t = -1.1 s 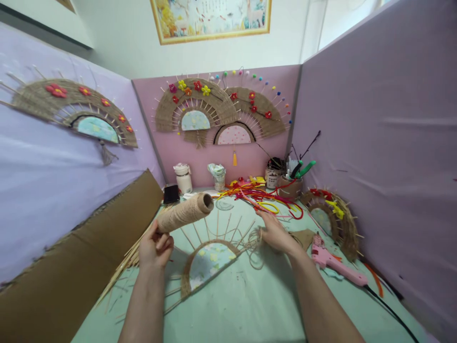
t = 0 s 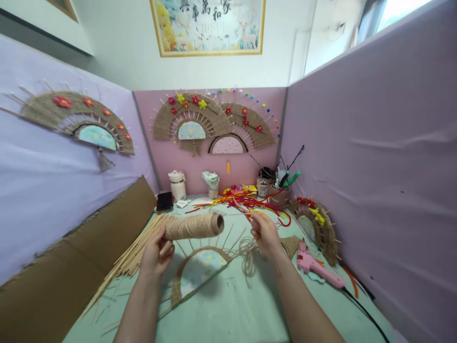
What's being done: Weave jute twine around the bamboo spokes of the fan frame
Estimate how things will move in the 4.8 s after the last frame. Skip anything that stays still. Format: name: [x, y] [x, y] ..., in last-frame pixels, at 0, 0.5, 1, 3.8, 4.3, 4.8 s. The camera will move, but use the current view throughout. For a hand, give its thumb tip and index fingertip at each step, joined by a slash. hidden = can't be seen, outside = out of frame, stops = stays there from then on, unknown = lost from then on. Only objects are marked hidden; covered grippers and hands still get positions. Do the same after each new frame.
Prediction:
spool of jute twine: [193, 226] [185, 221] [190, 224] [193, 223] [181, 222] [177, 219]
left hand: [168, 225]/[170, 231] [159, 227]/[159, 231] [163, 228]/[164, 229] [166, 223]/[166, 231] [153, 228]/[154, 232] [151, 230]/[149, 235]
right hand: [252, 213]/[255, 220] [275, 206]/[276, 218] [249, 218]/[255, 209] [238, 222]/[240, 230] [270, 205]/[266, 216] [256, 219]/[259, 215]

